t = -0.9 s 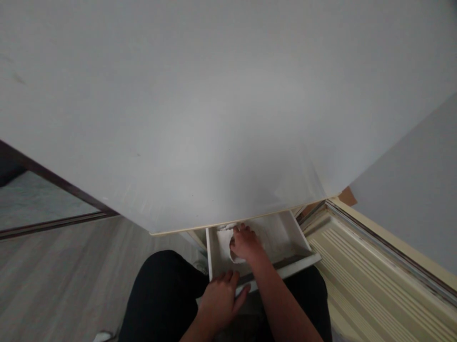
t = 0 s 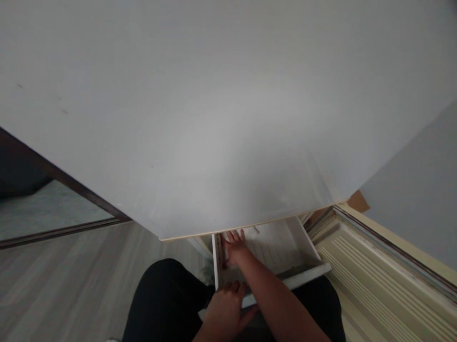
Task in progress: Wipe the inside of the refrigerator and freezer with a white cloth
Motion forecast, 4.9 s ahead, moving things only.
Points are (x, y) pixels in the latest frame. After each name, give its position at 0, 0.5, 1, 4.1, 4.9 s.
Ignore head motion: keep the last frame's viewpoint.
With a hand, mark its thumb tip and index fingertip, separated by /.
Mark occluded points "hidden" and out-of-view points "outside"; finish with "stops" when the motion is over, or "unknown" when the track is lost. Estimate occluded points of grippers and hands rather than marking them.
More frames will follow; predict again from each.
white cloth: (226, 249) (251, 229) hidden (221, 237) (223, 251)
left hand: (252, 306)/(244, 294) (251, 305)/(243, 294) (250, 303)/(242, 292) (243, 303)/(242, 292) (249, 301)/(242, 295)
right hand: (223, 269)/(220, 235) (244, 235)/(252, 220) (257, 227)/(261, 218) (219, 255)/(221, 238) unknown

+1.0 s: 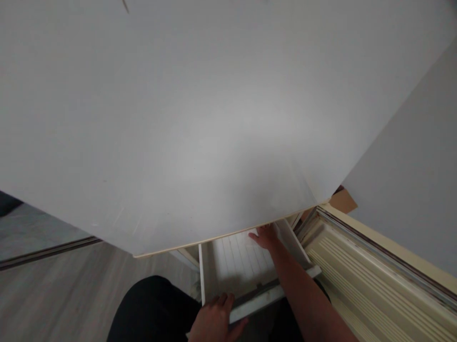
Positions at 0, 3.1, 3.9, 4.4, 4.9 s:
white cloth: hidden (211, 248) (213, 263) (215, 272) (212, 262)
right hand: (249, 235)/(253, 225) (209, 268)/(212, 249) unknown

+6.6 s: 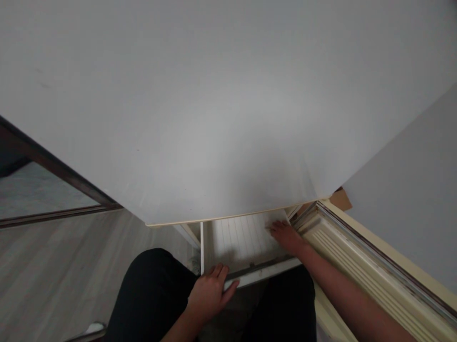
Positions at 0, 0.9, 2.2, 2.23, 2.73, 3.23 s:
white cloth: (272, 228) (278, 256) (295, 226) (297, 229) (287, 231) (290, 269)
right hand: (277, 236)/(271, 235) (280, 254)/(280, 256) (277, 227)/(278, 214) (277, 225)/(278, 213) (294, 240)/(287, 220) (281, 283)/(269, 264)

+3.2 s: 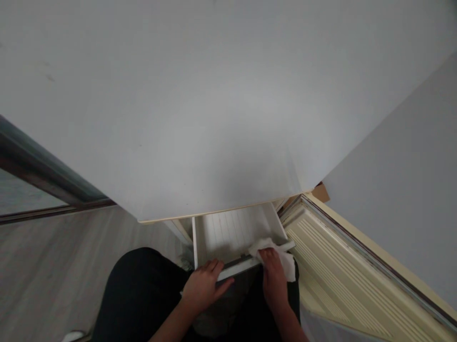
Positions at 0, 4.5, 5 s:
right hand: (269, 269)/(259, 253) (274, 250)/(274, 241) (284, 249)/(283, 236)

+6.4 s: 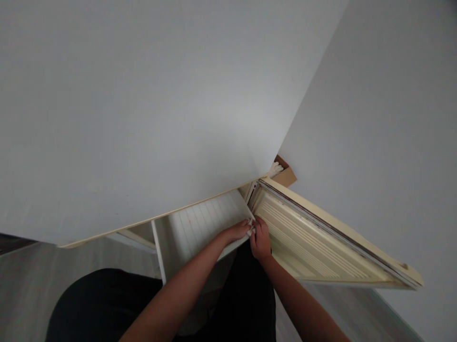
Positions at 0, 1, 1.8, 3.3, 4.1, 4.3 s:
white cloth: (251, 228) hidden (225, 240) (232, 262) (215, 207) (214, 206)
white plastic freezer drawer: (201, 234) (201, 235) (204, 235) (203, 236) (197, 217) (196, 214)
right hand: (251, 232)/(250, 223) (252, 232)/(250, 226) (251, 232)/(250, 226) (251, 231)/(255, 216) (255, 234)/(253, 237) (262, 236)/(260, 240)

